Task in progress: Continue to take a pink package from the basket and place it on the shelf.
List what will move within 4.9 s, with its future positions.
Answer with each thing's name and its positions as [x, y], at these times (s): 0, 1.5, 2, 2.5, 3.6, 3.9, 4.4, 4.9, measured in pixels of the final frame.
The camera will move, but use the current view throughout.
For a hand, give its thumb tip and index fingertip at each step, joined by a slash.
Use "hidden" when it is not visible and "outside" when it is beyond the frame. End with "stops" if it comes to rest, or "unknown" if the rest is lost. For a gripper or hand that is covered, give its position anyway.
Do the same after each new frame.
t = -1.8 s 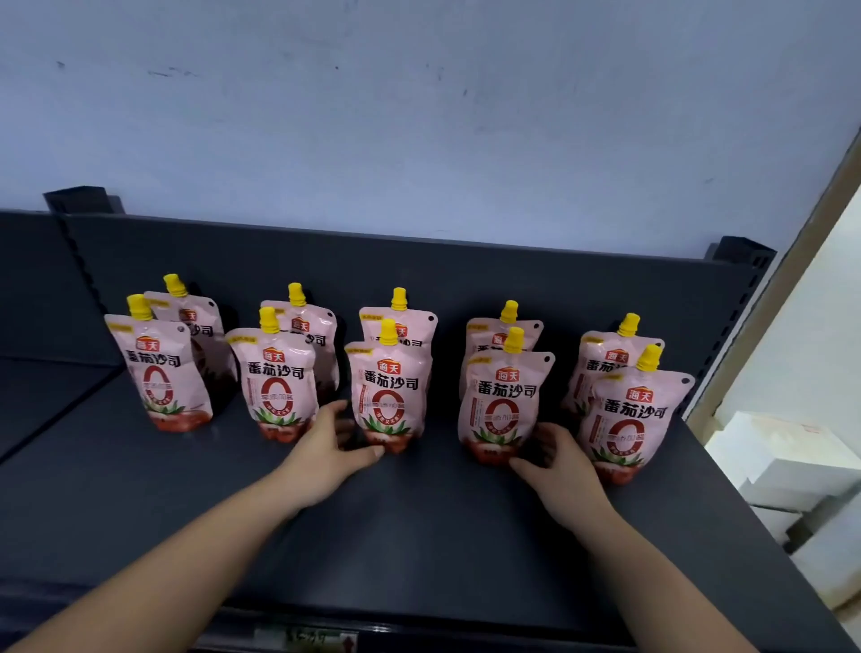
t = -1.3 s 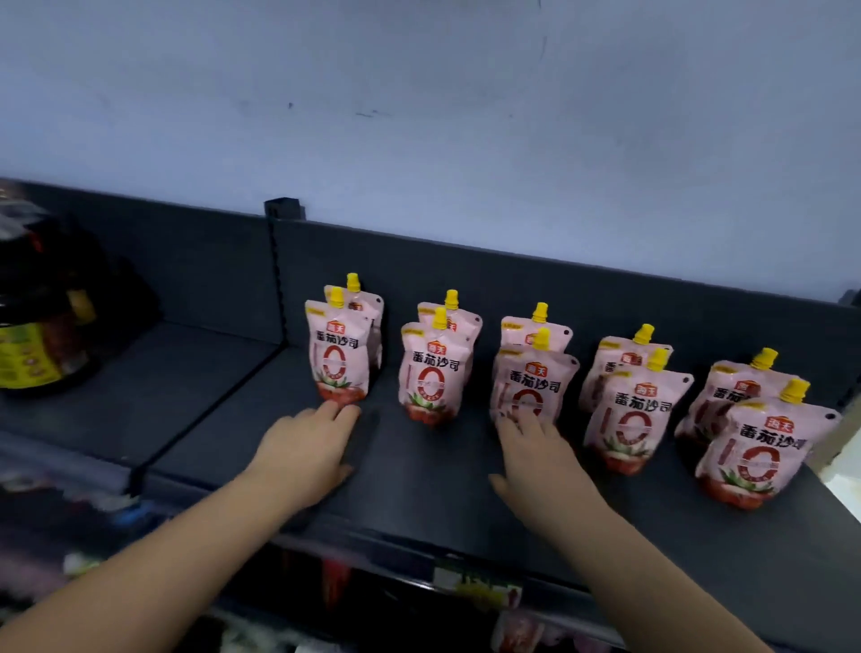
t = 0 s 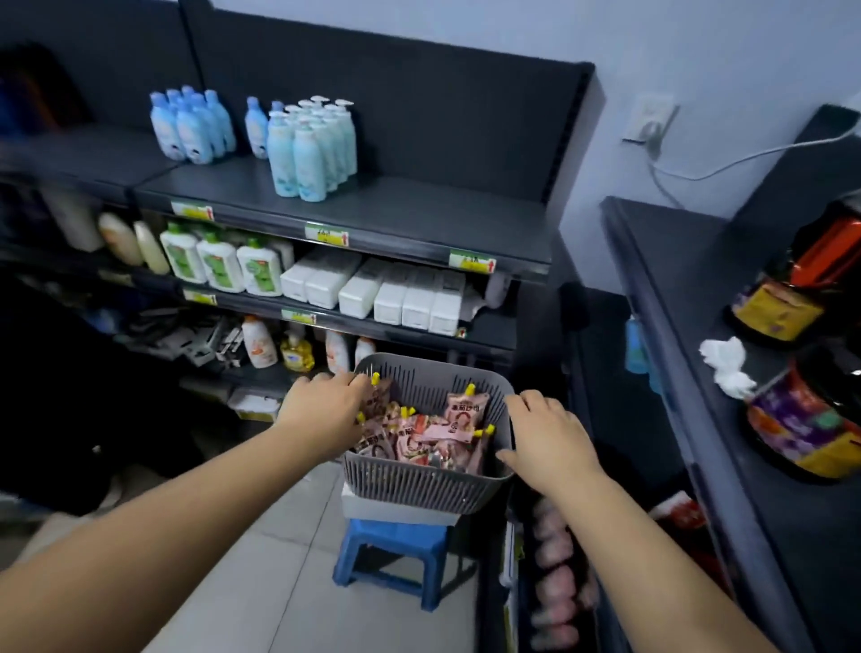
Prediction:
pink ketchup pouch: hidden [381, 389] [388, 394] [394, 379] [410, 404] [423, 369] [458, 299] [594, 308]
pink ketchup pouch: hidden [441, 412] [444, 423] [432, 417] [445, 438] [454, 399] [503, 339] [669, 386]
left hand: [372, 421]/[365, 383] [385, 408]/[371, 413] [379, 400]/[373, 395] [382, 381]/[389, 383] [415, 424]/[410, 429] [428, 395]/[429, 392] [466, 322]/[471, 323] [597, 341]/[609, 335]
right hand: [496, 452]/[503, 397] [423, 411]/[417, 418] [435, 409]/[415, 421] [422, 413]/[422, 417] [429, 443]/[436, 434] [437, 401]/[445, 394] [481, 344]/[492, 331] [630, 387]/[652, 366]

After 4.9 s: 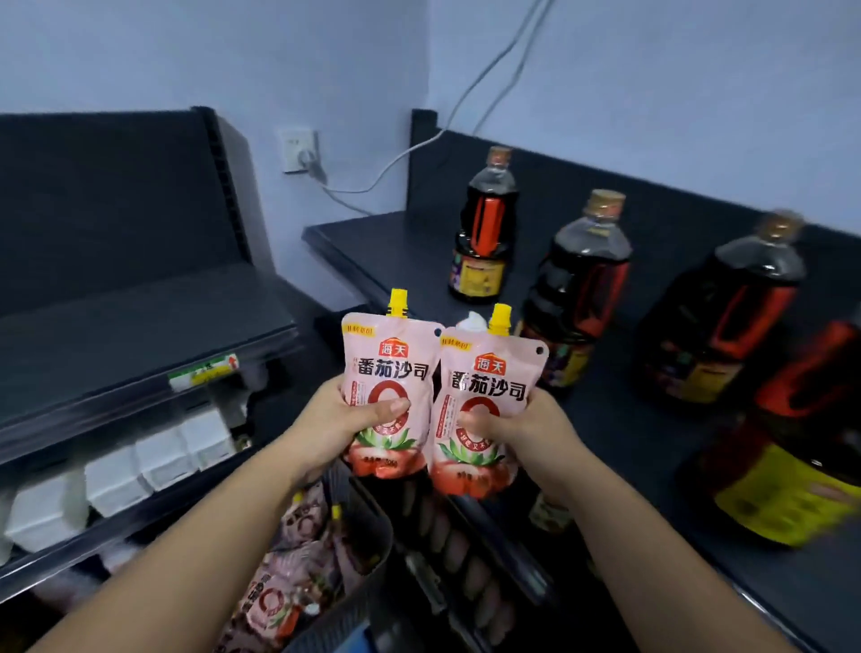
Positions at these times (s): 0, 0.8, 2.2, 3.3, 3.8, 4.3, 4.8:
pink ketchup pouch: [389, 389] outside outside outside stops
left hand: [409, 414]/[407, 386] outside outside unknown
right hand: [457, 429]/[459, 396] outside unknown

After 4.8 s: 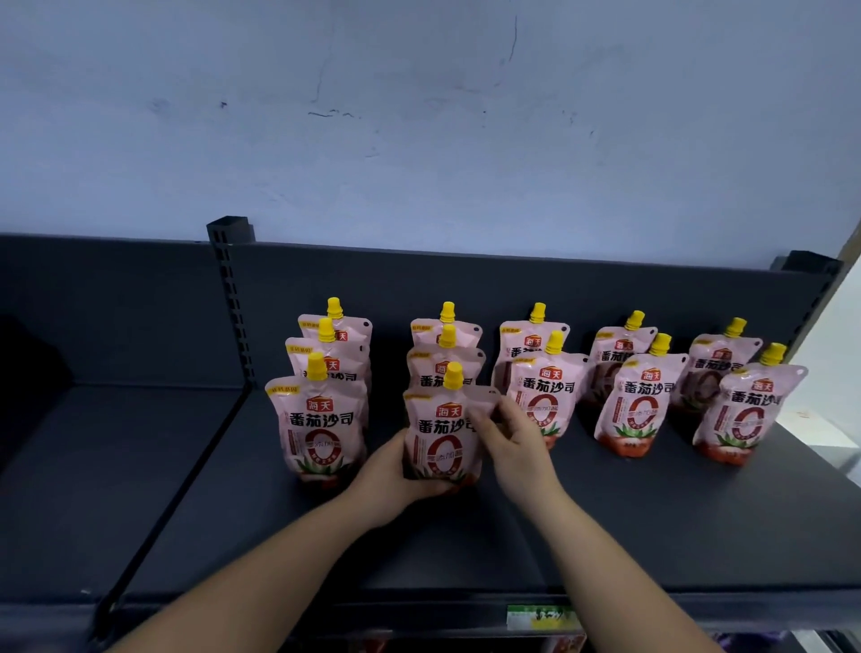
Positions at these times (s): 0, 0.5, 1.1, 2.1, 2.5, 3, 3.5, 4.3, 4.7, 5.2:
left hand: [448, 492]/[438, 438] [447, 465]/[438, 429] [438, 480]/[416, 437] outside outside unknown
right hand: [472, 411]/[467, 398] [477, 431]/[469, 423] [476, 439]/[476, 427] [38, 594]/[37, 525] outside outside outside outside outside outside

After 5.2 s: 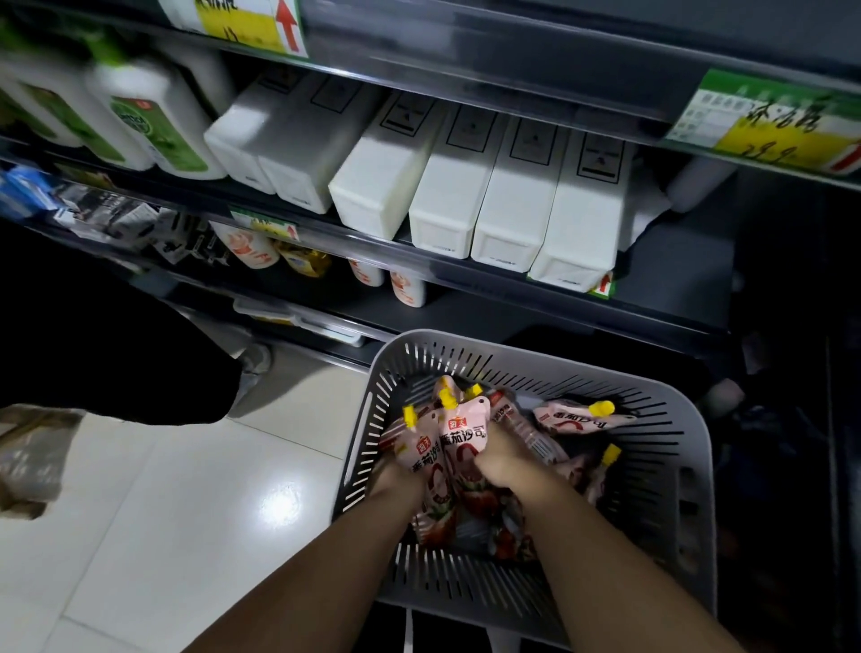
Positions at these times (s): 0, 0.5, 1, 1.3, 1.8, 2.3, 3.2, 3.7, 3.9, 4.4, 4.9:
pink ketchup pouch: [425, 474] [459, 423] [612, 470] hidden hidden hidden hidden hidden hidden hidden hidden
pink ketchup pouch: [467, 450] [548, 424] [838, 589] hidden hidden hidden hidden hidden hidden hidden hidden
left hand: [429, 461]/[414, 460] [448, 408]/[457, 397] [663, 458]/[628, 367] unknown
right hand: [471, 451]/[468, 440] [531, 427]/[528, 409] [798, 539]/[746, 492] unknown

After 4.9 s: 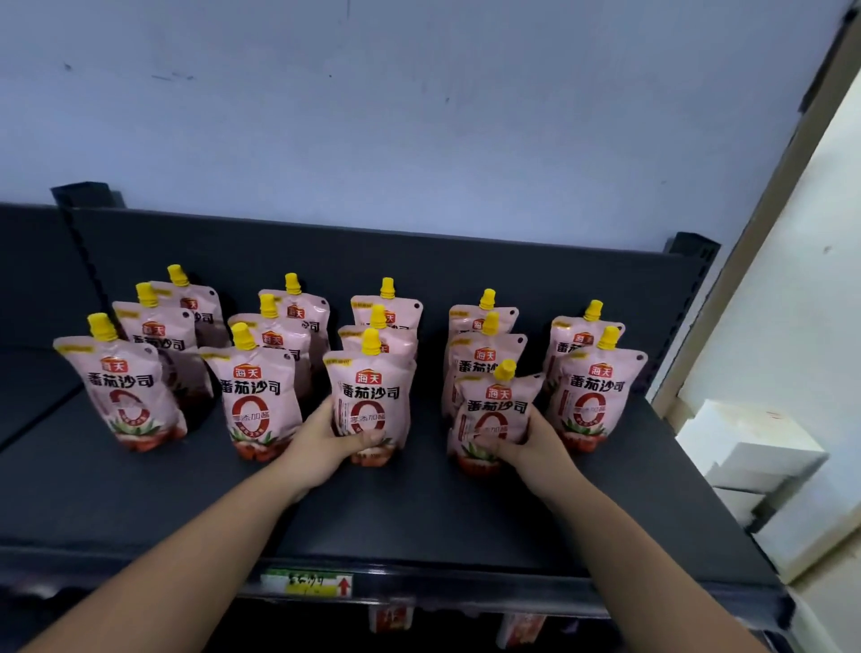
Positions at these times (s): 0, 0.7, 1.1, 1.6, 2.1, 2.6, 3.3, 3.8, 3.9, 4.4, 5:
left hand: [379, 441]/[371, 404] [433, 479]/[385, 413] [501, 450]/[464, 391] [486, 460]/[467, 420] [481, 464]/[467, 422] [484, 470]/[461, 422] [342, 523]/[337, 455] outside outside outside outside
right hand: [478, 443]/[489, 406] [477, 440]/[484, 404] [488, 362]/[492, 335] [501, 348]/[500, 343] [496, 446]/[522, 445] [498, 450]/[502, 440] [427, 515]/[445, 472] outside outside outside outside

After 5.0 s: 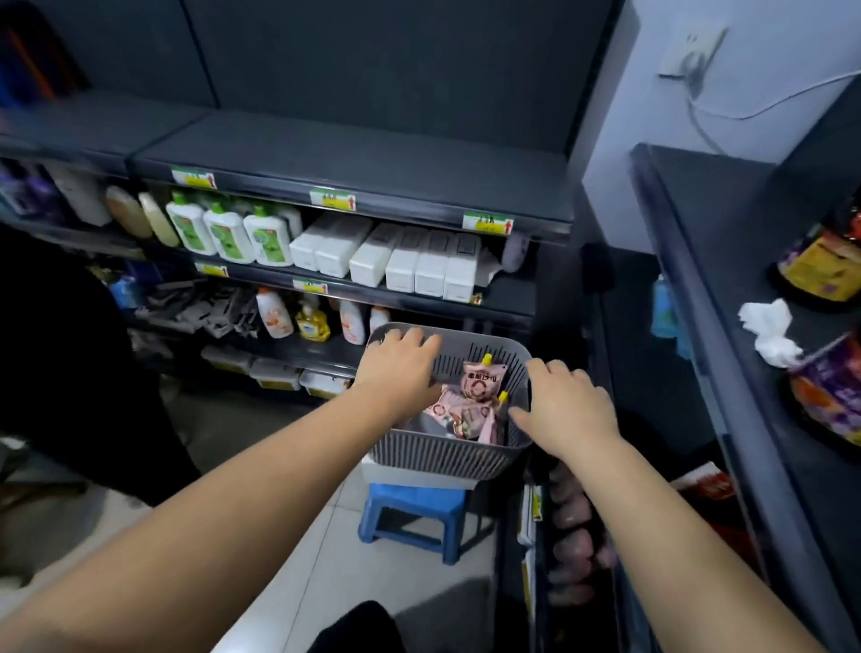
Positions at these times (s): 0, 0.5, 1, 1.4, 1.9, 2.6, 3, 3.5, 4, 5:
pink ketchup pouch: hidden [458, 420] [458, 420] [463, 403] [445, 387] [441, 392] [427, 386] [421, 376] [417, 372] [486, 311]
pink ketchup pouch: [482, 380] [482, 380] [482, 380] [482, 380] [482, 380] [482, 380] [482, 380] [482, 378] [463, 369] [542, 343]
left hand: [442, 382]/[435, 335] [437, 345]/[440, 318] [429, 399]/[432, 379] [438, 387]/[430, 398] [451, 383]/[444, 375] [422, 386]/[432, 382] [440, 376]/[440, 398] [430, 383]/[428, 377] [423, 378]/[424, 375] [500, 305]/[503, 316]
right hand: [508, 401]/[530, 367] [499, 364]/[514, 343] [450, 400]/[457, 388] [455, 401]/[458, 390] [456, 389]/[452, 381] [458, 388]/[444, 381] [448, 403]/[436, 377] [473, 382]/[490, 373] [472, 363]/[469, 361] [526, 338]/[541, 334]

